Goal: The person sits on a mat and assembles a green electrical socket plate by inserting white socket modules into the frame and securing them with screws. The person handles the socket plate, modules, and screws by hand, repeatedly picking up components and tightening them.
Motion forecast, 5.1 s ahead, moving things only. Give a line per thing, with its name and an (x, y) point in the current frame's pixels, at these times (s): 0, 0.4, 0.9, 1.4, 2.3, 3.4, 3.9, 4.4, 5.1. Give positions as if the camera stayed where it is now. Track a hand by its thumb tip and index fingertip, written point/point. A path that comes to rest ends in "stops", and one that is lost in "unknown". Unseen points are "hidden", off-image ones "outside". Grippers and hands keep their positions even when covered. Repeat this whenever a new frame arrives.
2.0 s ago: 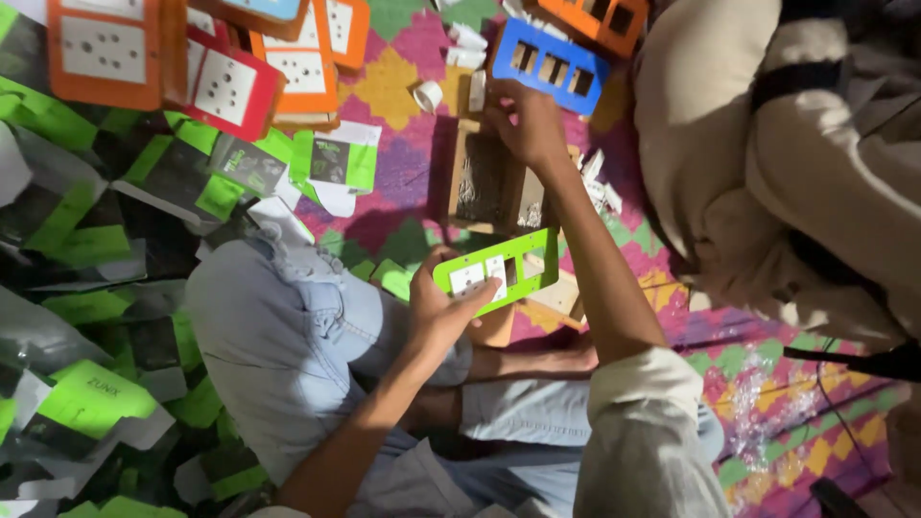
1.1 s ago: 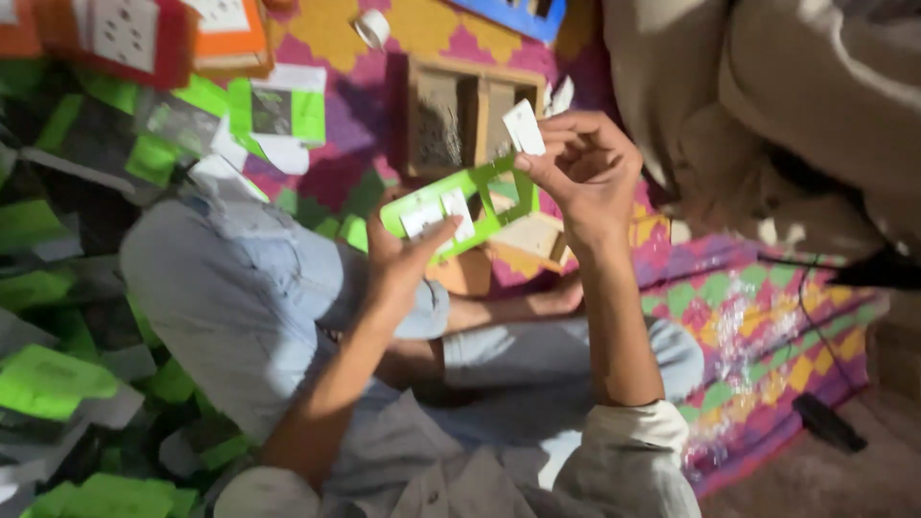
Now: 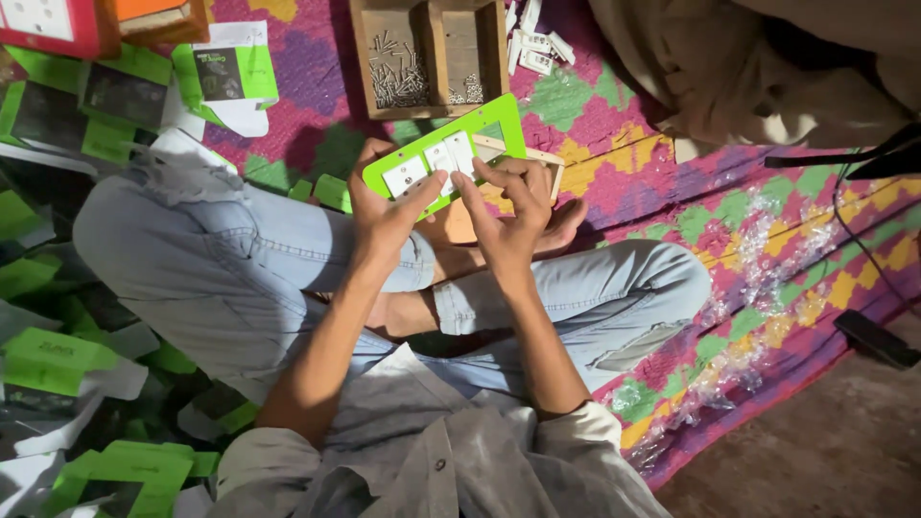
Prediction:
green socket plate: (445, 158) (443, 155) (441, 156) (440, 155) (445, 158) (312, 92) (352, 107) (376, 121) (433, 155)
white switch module: (460, 154) (450, 154) (454, 157) (460, 154) (463, 157) (314, 78) (346, 93) (374, 111) (454, 153)
small metal screw: hidden hidden hidden hidden hidden hidden hidden (470, 62) (473, 148)
left hand: (441, 174)/(410, 164) (440, 173)/(409, 164) (440, 174)/(409, 166) (441, 172)/(416, 142) (441, 173)/(424, 145) (297, 118)/(274, 102) (342, 130)/(319, 112) (367, 137)/(343, 119) (431, 167)/(408, 150)
right hand: (460, 181)/(479, 164) (460, 178)/(478, 161) (461, 180)/(476, 160) (461, 175)/(477, 155) (463, 178)/(477, 156) (407, 87)/(395, 65) (392, 81)/(395, 55) (475, 79)/(472, 57) (498, 151)/(495, 144)

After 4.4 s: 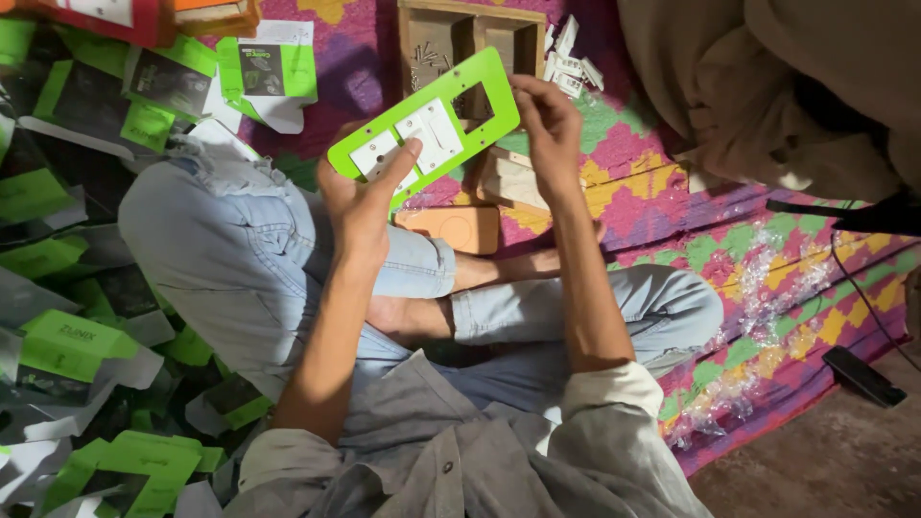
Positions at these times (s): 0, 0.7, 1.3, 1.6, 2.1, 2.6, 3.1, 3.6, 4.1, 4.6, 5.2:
green socket plate: (424, 132) (472, 169) (484, 177) (483, 179) (488, 187) (499, 171) (516, 173) (402, 119) (410, 120) (423, 127) (463, 153)
white switch module: (440, 127) (489, 168) (498, 177) (497, 179) (503, 186) (507, 173) (502, 175) (404, 118) (414, 122) (426, 125) (464, 152)
small metal screw: (512, 82) (514, 167) (500, 175) (498, 175) hidden hidden hidden hidden hidden hidden hidden
left hand: (414, 147)/(392, 127) (470, 181)/(448, 162) (483, 190)/(460, 168) (485, 192)/(464, 173) (487, 201)/(467, 182) (504, 210)/(477, 141) (509, 221)/(490, 152) (365, 130)/(414, 106) (376, 132)/(422, 109) (388, 132)/(438, 116) (430, 155)/(466, 147)
right hand: (516, 99)/(514, 78) (537, 171)/(536, 164) (502, 176)/(515, 166) (495, 180)/(513, 166) (499, 180)/(529, 143) (551, 156)/(541, 154) (617, 145)/(560, 143) (523, 101)/(505, 86) (515, 102)/(506, 91) (511, 100)/(520, 78) (540, 161)/(550, 157)

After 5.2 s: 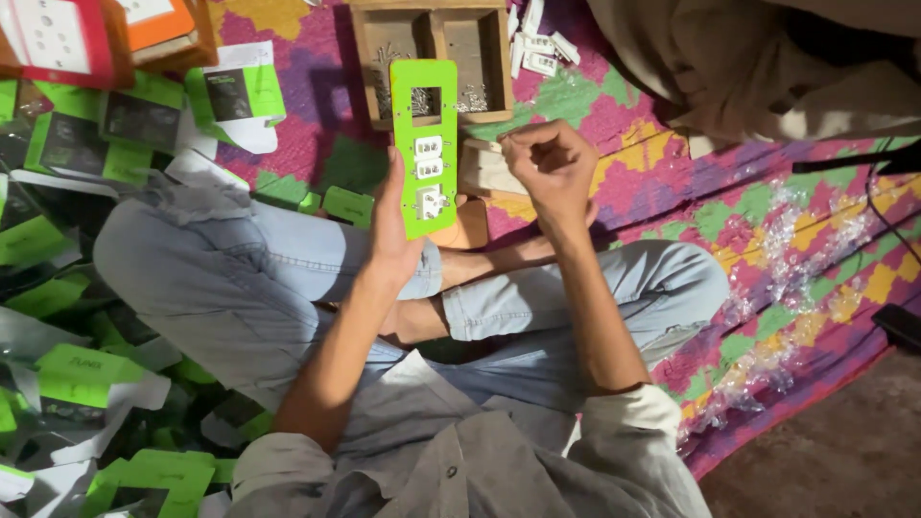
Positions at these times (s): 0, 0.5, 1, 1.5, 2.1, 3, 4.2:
green socket plate: (427, 148) (445, 160) (450, 162) (450, 163) (451, 164) (422, 151) (421, 150)
white switch module: (427, 147) (447, 159) (450, 162) (450, 163) (451, 164) (424, 150) (424, 149)
small metal nut: (502, 141) (470, 159) (469, 160) (467, 165) (469, 166) hidden hidden
left hand: (390, 155)/(431, 142) (410, 163)/(451, 157) (411, 162)/(456, 162) (410, 163)/(457, 164) (411, 163)/(460, 162) (379, 156)/(430, 147) (375, 156)/(428, 144)
right hand: (507, 146)/(517, 140) (479, 171)/(481, 154) (476, 169)/(480, 154) (474, 169)/(482, 160) (472, 169)/(482, 159) (443, 220)/(452, 158) (445, 212)/(459, 157)

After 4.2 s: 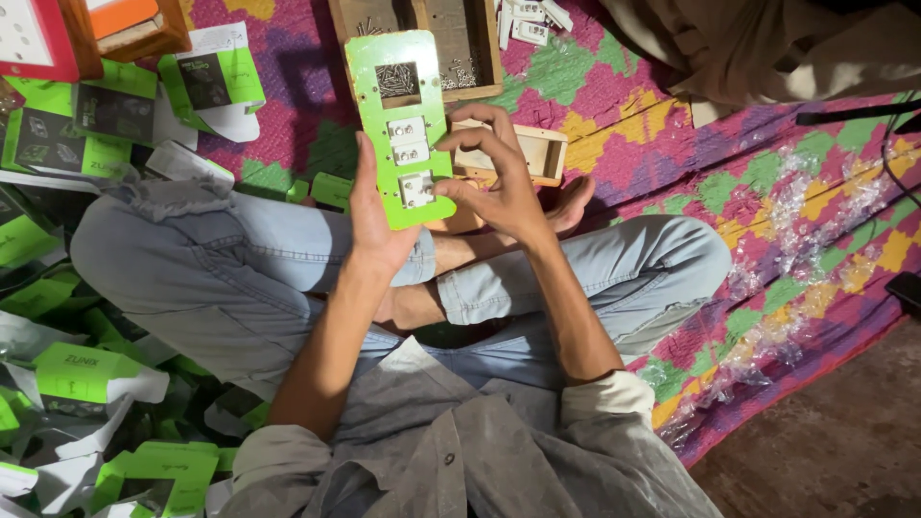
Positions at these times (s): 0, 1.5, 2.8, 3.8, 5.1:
green socket plate: (403, 131) (321, 135) (386, 150) (396, 146) (405, 139)
white switch module: (406, 129) (316, 132) (384, 148) (398, 152) (405, 157)
left hand: (356, 139)/(411, 124) (333, 123)/(311, 108) (403, 146)/(387, 128) (413, 153)/(398, 137) (421, 152)/(406, 138)
right hand: (431, 195)/(443, 136) (406, 59)/(381, 39) (427, 152)/(423, 145) (428, 160)/(426, 152) (432, 147)/(430, 134)

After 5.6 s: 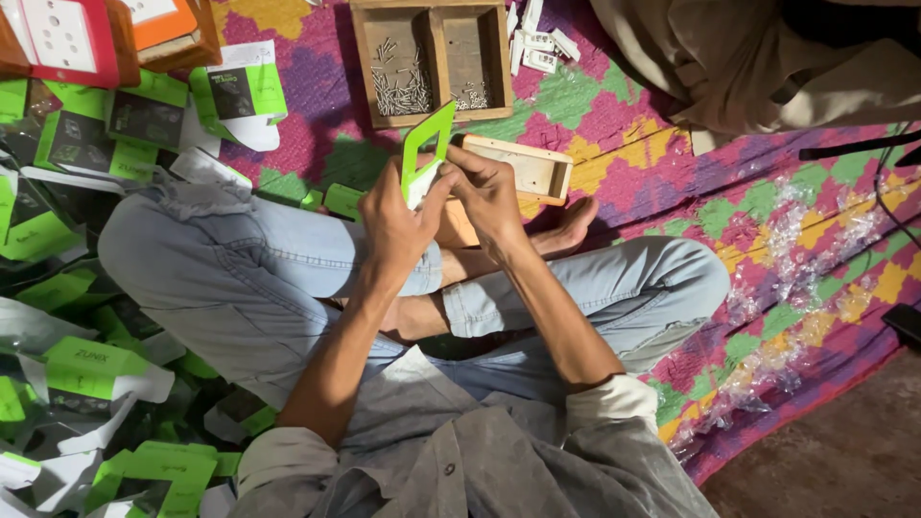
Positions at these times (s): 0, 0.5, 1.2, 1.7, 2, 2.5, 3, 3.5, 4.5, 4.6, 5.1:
green socket plate: (424, 158) (425, 161) (422, 160) (431, 147) (419, 147) (350, 156) (348, 151) (361, 153) (384, 152) stops
white switch module: (423, 177) (424, 180) (419, 180) (432, 164) (424, 165) (348, 147) (344, 143) (358, 145) (387, 154) stops
small metal screw: hidden hidden hidden hidden hidden hidden hidden (408, 76) (410, 150) stops
left hand: (453, 176)/(428, 160) (454, 180)/(428, 162) (451, 173)/(422, 158) (441, 172)/(430, 148) (436, 169)/(423, 146) (354, 143)/(340, 128) (351, 140)/(338, 126) (364, 141)/(351, 127) (397, 154)/(381, 137) stops
right hand: (445, 170)/(438, 148) (445, 176)/(440, 152) (443, 169)/(435, 145) (450, 158)/(458, 170) (445, 166)/(454, 168) (412, 73)/(416, 53) (426, 98)/(420, 100) (411, 89)/(411, 81) (418, 160)/(415, 148) (418, 162)/(416, 149) (420, 157)/(432, 151)

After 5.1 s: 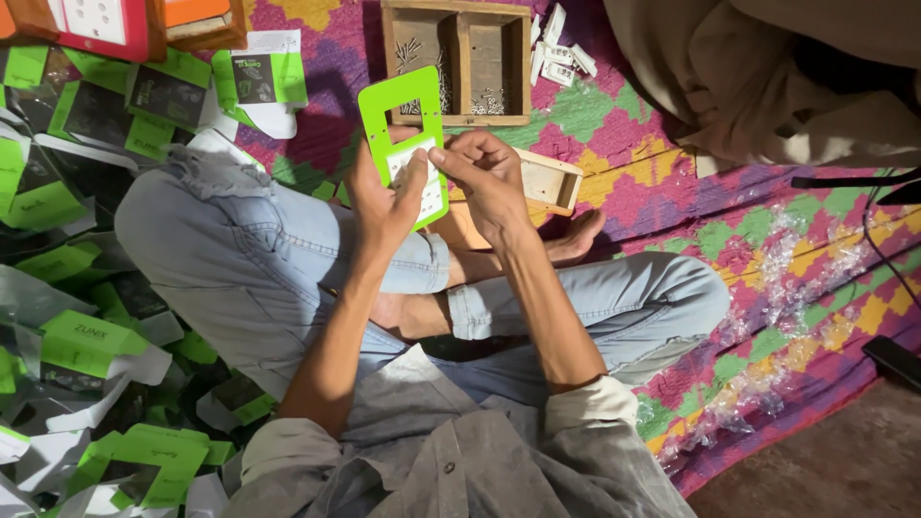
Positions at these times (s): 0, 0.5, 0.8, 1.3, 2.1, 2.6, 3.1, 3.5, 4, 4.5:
green socket plate: (406, 151) (421, 153) (422, 155) (432, 150) (444, 144) (507, 196) (457, 127) (375, 96) (392, 103) (445, 130)
white switch module: (410, 152) (422, 157) (423, 160) (430, 167) (446, 139) (494, 188) (438, 150) (389, 117) (399, 123) (447, 149)
left hand: (421, 152)/(407, 135) (435, 161)/(419, 141) (437, 161)/(423, 142) (446, 166)/(431, 147) (460, 170)/(391, 108) (501, 246)/(505, 166) (443, 177)/(438, 131) (333, 129)/(398, 102) (346, 126)/(412, 102) (403, 147)/(454, 133)
right hand: (439, 156)/(452, 152) (443, 155)/(441, 138) (446, 157)/(441, 143) (454, 151)/(445, 141) (478, 191)/(467, 176) (575, 168)/(552, 202) (535, 99)/(528, 106) (500, 108)/(506, 100) (502, 94)/(504, 86) (501, 168)/(507, 162)

